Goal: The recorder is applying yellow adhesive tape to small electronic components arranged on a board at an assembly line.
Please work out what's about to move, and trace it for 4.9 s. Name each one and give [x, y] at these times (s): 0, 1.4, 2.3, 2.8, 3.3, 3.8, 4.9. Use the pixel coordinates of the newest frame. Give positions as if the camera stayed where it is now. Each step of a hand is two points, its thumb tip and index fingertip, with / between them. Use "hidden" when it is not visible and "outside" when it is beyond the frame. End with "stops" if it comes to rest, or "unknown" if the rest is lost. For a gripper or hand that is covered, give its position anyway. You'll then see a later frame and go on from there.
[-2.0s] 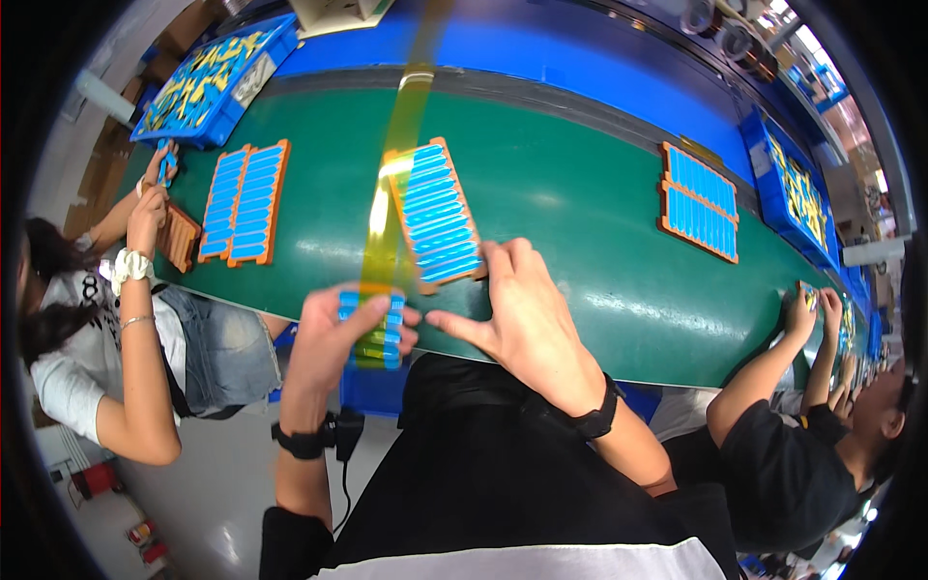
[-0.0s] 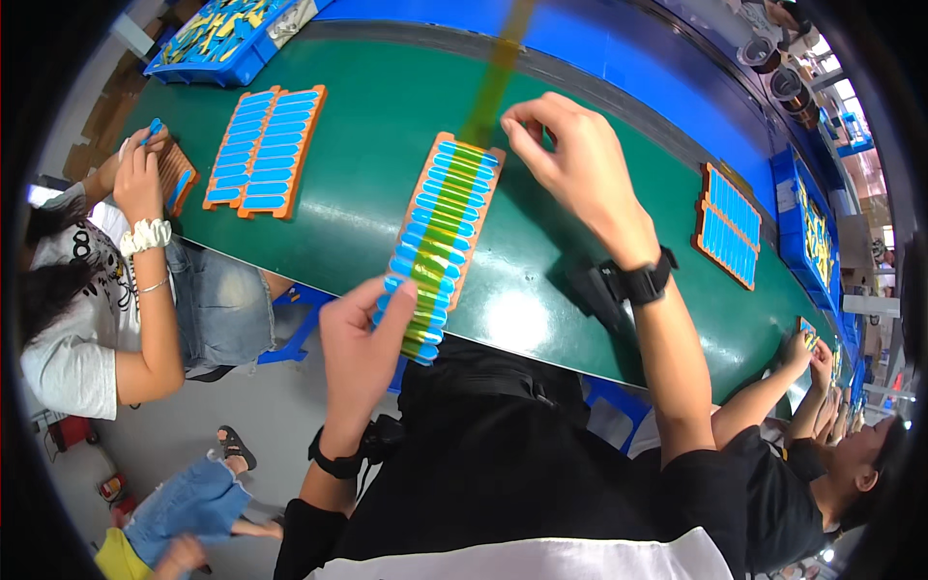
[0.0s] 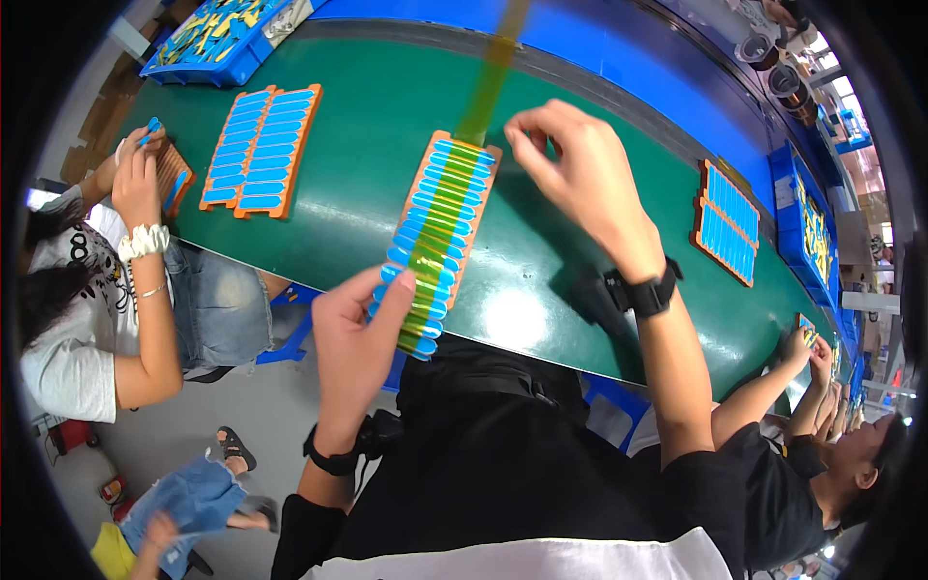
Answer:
yellow tape strip with blue components: [420, 287] [441, 206] [386, 327] [406, 314] stops
orange grooved tray: [725, 242] [703, 228] [436, 205] [427, 219] [432, 219] [429, 211] [429, 202]
left hand: [410, 277]/[419, 273] [445, 169]/[475, 161] [398, 310]/[411, 312] [392, 297]/[407, 302] [396, 295]/[411, 299] [398, 290]/[414, 297] [394, 284]/[410, 301]
right hand: [519, 140]/[519, 128] [717, 262]/[744, 227] [481, 180]/[460, 124] [455, 246]/[453, 226] [499, 175]/[491, 138] [485, 188]/[467, 160] [434, 288]/[448, 284]

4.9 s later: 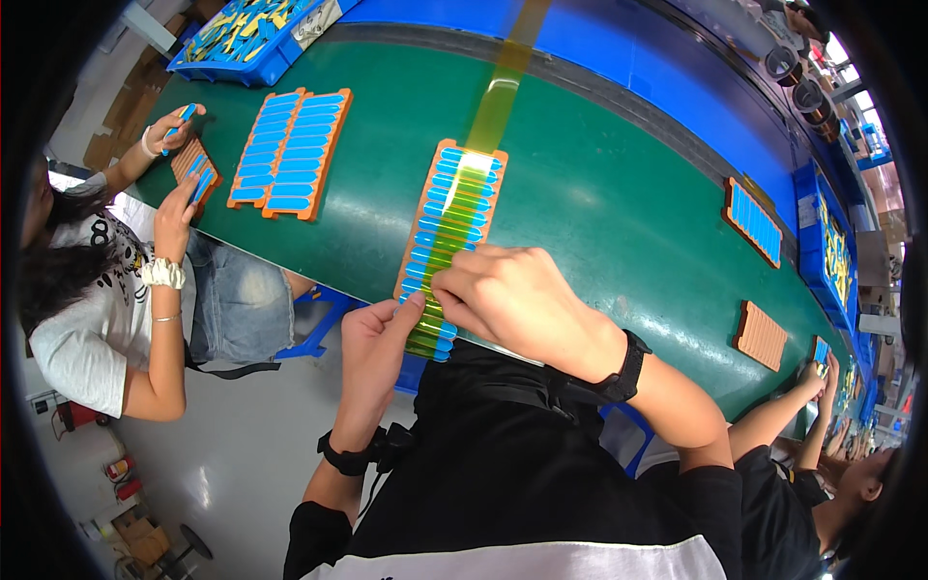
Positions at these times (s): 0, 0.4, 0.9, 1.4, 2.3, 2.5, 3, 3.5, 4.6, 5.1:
yellow tape strip with blue components: [429, 322] [435, 291] [415, 210] [424, 217] [441, 209] [374, 178] [438, 202] [372, 315] [426, 357] [425, 346]
orange grooved tray: [452, 225] [452, 225] [476, 218] [679, 239] [719, 248] stops
orange grooved tray: [309, 154] [309, 154] [309, 154] [309, 154] [331, 173] [427, 214] [521, 218] [520, 214] [454, 254] [451, 257]
left hand: [415, 296]/[430, 313] [419, 274]/[435, 295] [362, 210]/[392, 205] [375, 297]/[403, 243] [367, 366]/[422, 237] [220, 218]/[355, 178] [479, 80]/[500, 109] [393, 294]/[405, 294] [408, 331]/[423, 340] [405, 330]/[415, 347]
right hand: [455, 302]/[468, 299] [492, 148]/[494, 148] [496, 256]/[478, 232] [647, 262]/[650, 204] [343, 222]/[334, 103] [429, 273]/[414, 137] [549, 291]/[609, 141] [545, 276]/[568, 139] [501, 271]/[504, 141] [469, 322]/[475, 303]

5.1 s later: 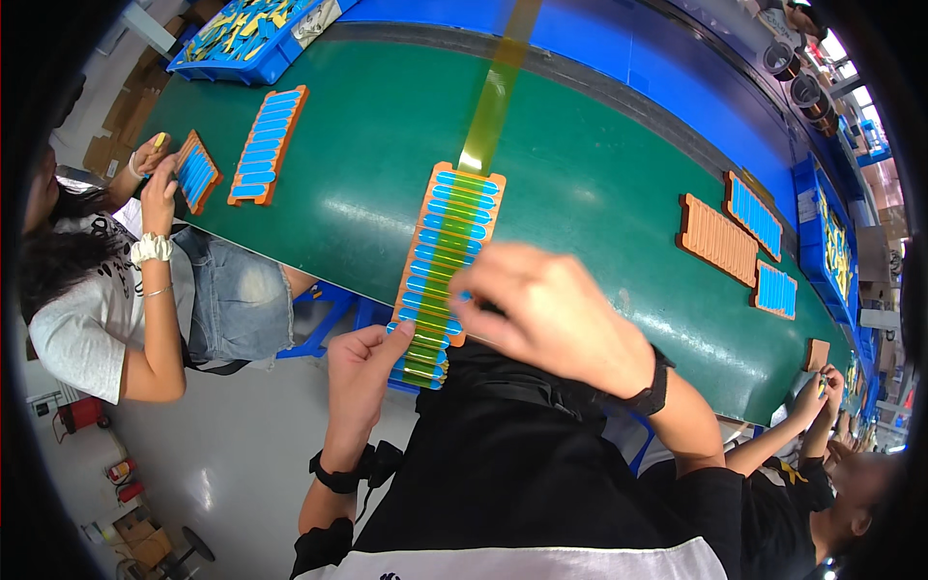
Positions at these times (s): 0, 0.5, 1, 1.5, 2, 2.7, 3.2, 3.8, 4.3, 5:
yellow tape strip with blue components: [425, 341] [428, 325] [439, 232] [395, 223] [457, 241] [434, 228] [441, 226] [410, 342] [421, 336] [435, 324]
orange grooved tray: [450, 251] [450, 251] [450, 251] [376, 93] [356, 90] stops
orange grooved tray: [754, 216] [754, 216] [754, 216] [754, 216] [758, 218] [697, 166] [542, 165] [478, 213] [455, 229] [455, 229]
left hand: [404, 325]/[414, 343] [408, 315]/[420, 331] [377, 246]/[396, 240] [336, 297]/[363, 267] [436, 295]/[471, 259] [418, 248]/[437, 225] [454, 139]/[473, 136] [419, 327]/[432, 329] [410, 311]/[430, 319] [423, 304]/[442, 317]
right hand: [469, 314]/[476, 295] [463, 278]/[478, 277] [529, 215]/[538, 207] [380, 147]/[380, 124] [751, 245]/[783, 226] [685, 199]/[723, 156] [558, 179]/[550, 92] [530, 190]/[509, 113] [525, 195]/[525, 159] [461, 282]/[474, 282]

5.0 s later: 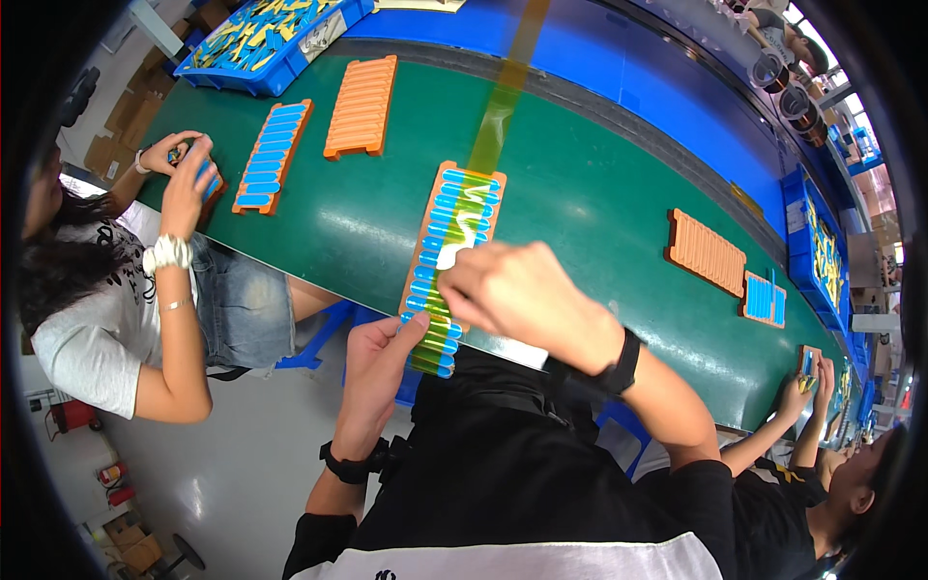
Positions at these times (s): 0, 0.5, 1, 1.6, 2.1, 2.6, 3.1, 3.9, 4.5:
yellow tape strip with blue components: [434, 333] [443, 276] [384, 255] [433, 238] [435, 241] [398, 268] [396, 337] [422, 340] [421, 338]
orange grooved tray: [455, 244] [455, 244] [384, 153] [430, 104] stops
orange grooved tray: [764, 300] [764, 300] [764, 300] [764, 300] [755, 309] [699, 371] [567, 233] [557, 224] [557, 224]
left hand: [423, 314]/[441, 327] [417, 277]/[434, 279] [328, 326]/[352, 300] [412, 232]/[459, 217] [455, 156]/[468, 170] [416, 232]/[424, 244] [412, 315]/[426, 316] [439, 318]/[451, 321] [439, 315]/[451, 319]
right hand: [459, 294]/[472, 294] [528, 209]/[533, 197] [396, 228]/[383, 169] [669, 290]/[665, 250] [745, 333]/[754, 288] [686, 395]/[709, 348] [553, 263]/[546, 204] [590, 266]/[583, 211] [593, 250]/[588, 225]

